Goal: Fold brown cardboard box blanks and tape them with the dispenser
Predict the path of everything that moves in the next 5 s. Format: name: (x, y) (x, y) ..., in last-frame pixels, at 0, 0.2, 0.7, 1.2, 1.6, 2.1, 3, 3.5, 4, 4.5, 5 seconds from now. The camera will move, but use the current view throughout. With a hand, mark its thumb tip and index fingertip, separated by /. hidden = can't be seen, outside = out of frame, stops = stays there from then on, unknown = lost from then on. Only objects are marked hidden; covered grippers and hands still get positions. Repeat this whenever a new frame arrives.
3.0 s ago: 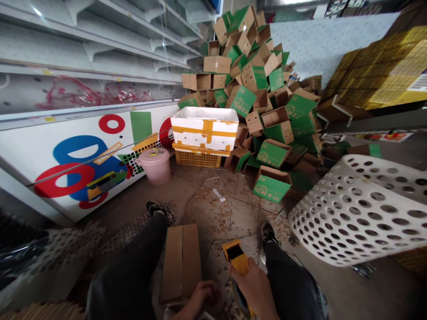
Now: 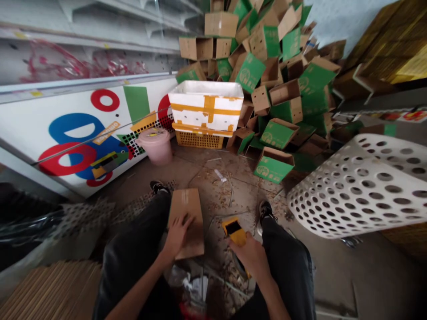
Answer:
brown cardboard box: (186, 222) (188, 215) (190, 208) (191, 209) (191, 211) (191, 216) (196, 232) stops
left hand: (185, 229)/(194, 217) (183, 212)/(192, 206) (193, 207)/(196, 204) (194, 211)/(197, 206) (198, 216)/(200, 214) (196, 233)/(203, 230) (218, 254)/(217, 257) (211, 241)/(211, 247) (212, 242)/(207, 246) (212, 236)/(210, 244) (209, 235)/(209, 242)

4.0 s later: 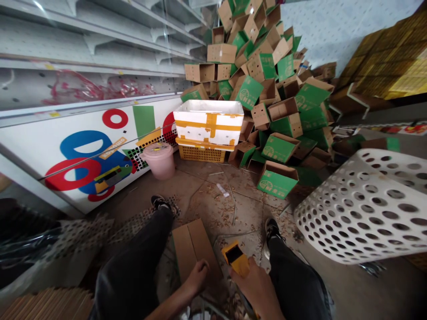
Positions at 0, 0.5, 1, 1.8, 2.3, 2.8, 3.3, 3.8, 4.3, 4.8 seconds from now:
left hand: (213, 266)/(207, 271) (213, 259)/(211, 269) (210, 257)/(209, 265) (202, 242)/(204, 239) (203, 243)/(205, 253) (204, 242)/(206, 252) (203, 249)/(205, 248) (205, 247)/(204, 253) (203, 245)/(203, 255) (203, 243)/(202, 249)
right hand: (235, 268)/(244, 265) (234, 269)/(243, 266) (234, 270)/(244, 264) (233, 272)/(242, 266) (233, 273)/(241, 265) (234, 274)/(241, 267) (235, 276)/(241, 267) stops

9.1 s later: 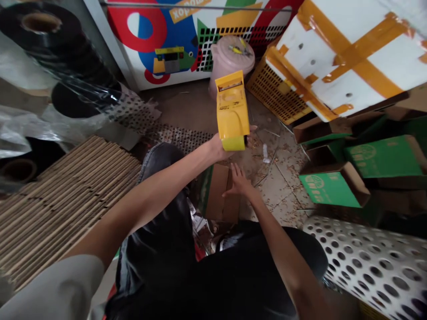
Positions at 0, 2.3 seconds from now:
brown cardboard box: (221, 190) (225, 177)
yellow tape dispenser: (232, 112) (221, 110)
left hand: (241, 127)/(251, 121) (224, 123)/(238, 116)
right hand: (223, 195)/(230, 163) (242, 162)/(239, 156)

